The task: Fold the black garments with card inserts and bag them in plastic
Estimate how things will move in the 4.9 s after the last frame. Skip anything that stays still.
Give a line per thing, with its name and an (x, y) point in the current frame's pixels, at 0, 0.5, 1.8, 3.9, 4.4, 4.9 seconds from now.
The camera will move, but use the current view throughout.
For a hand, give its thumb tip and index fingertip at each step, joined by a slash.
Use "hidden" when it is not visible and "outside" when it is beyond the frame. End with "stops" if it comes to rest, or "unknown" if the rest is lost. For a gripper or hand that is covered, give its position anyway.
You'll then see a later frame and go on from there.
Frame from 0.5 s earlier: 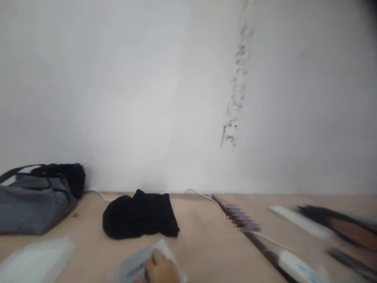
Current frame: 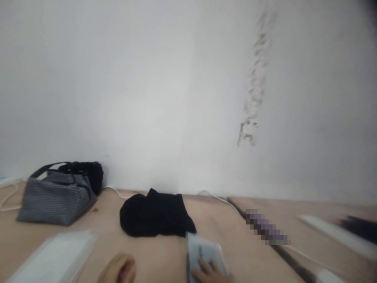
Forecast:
frosted plastic bag with logo: (199, 253) (226, 241) (234, 243) stops
black fabric garment: (157, 215) (157, 215) (163, 273) hidden (154, 271) (153, 272)

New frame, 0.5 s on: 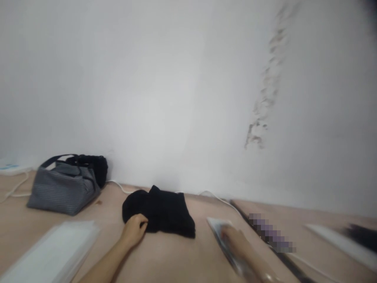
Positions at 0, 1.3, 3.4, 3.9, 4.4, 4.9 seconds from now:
frosted plastic bag with logo: (229, 244) (237, 247) stops
black fabric garment: (159, 212) (162, 269) hidden (154, 266) stops
left hand: (146, 223)/(150, 222) (131, 271)/(129, 274) unknown
right hand: (228, 239)/(220, 238) (204, 257)/(205, 265) unknown

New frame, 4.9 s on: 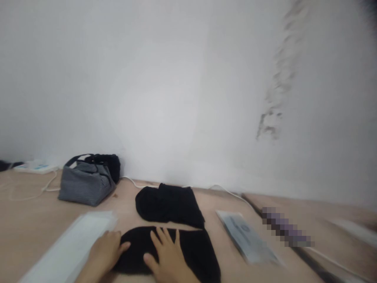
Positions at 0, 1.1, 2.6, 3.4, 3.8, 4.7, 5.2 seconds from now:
black fabric garment: (168, 252) (184, 254) (169, 238) (172, 248) (167, 248) (170, 240) (182, 241)
frosted plastic bag with logo: (75, 247) (75, 247) (75, 247) (75, 247) (75, 247) (85, 240) (152, 240)
left hand: (127, 241)/(122, 241) outside/(187, 255) (164, 264)/(169, 241) (159, 230)/(160, 224) (160, 243)/(165, 230) (114, 231)/(116, 238) (165, 239)/(163, 246)
right hand: (147, 257)/(151, 233) (204, 255)/(200, 251) (179, 252)/(171, 243) (189, 228)/(187, 231) (175, 254)/(172, 239) (177, 256)/(173, 240) (176, 259)/(172, 240)

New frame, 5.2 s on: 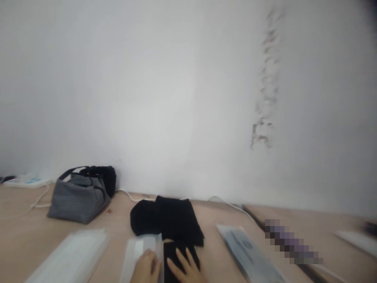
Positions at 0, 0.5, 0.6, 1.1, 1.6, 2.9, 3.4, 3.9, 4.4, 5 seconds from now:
black fabric garment: (179, 261) (179, 261) (176, 262) (170, 266) (174, 266) (169, 282) outside (163, 282) outside (164, 274)
frosted plastic bag with logo: (143, 259) (145, 264) (144, 264) (141, 266) (144, 265) (166, 253) (159, 255) (157, 255) (160, 255) (161, 260)
left hand: (159, 259)/(157, 268) (161, 271)/(161, 279) (162, 270)/(162, 278) (165, 268)/(166, 272) (158, 257)/(160, 263) outside/(164, 279) outside/(159, 274) (147, 280)/(155, 264) outside/(155, 275) outside/(156, 274)
right hand: outside/(168, 260) (180, 266)/(176, 247) (174, 273)/(171, 254) (162, 279)/(159, 254) outside/(155, 266) outside/(176, 282) (177, 282)/(169, 265) outside/(178, 280) outside/(183, 276) (188, 277)/(184, 262)

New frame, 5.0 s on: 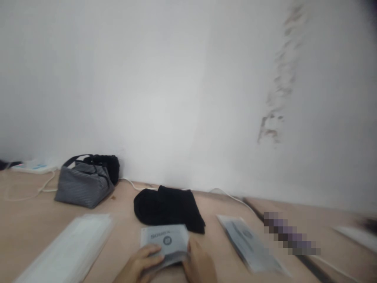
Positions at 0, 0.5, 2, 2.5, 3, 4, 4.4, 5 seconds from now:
frosted plastic bag with logo: (165, 245) (164, 247) (165, 252) (203, 246) (245, 237) stops
black fabric garment: (168, 208) (168, 208) (168, 208) (168, 208) (168, 208) (168, 218) (165, 232) (163, 253)
left hand: (153, 272)/(160, 258) (141, 246)/(133, 256) outside/(158, 251) (156, 280)/(161, 249) outside/(162, 248) (146, 250)/(152, 235) (141, 249)/(149, 250) (152, 270)/(159, 252)
right hand: (190, 261)/(186, 248) (180, 264)/(182, 256) unknown

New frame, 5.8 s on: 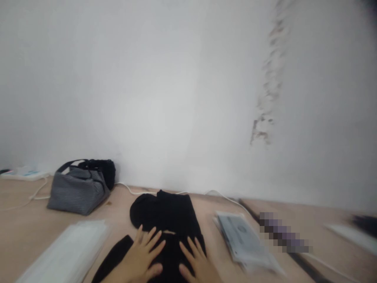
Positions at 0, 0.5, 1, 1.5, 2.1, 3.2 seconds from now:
black fabric garment: (165, 261) (163, 265) (162, 263) (163, 248) (158, 257) (172, 260)
left hand: (161, 269)/(167, 244) outside/(156, 259) (122, 267)/(122, 270) (138, 230)/(141, 226) (153, 267)/(153, 245) (134, 230)/(134, 222)
right hand: (181, 266)/(181, 243) outside/(187, 271) (206, 278)/(203, 273) (197, 233)/(190, 227) (157, 274)/(160, 249) (144, 252)/(147, 236)

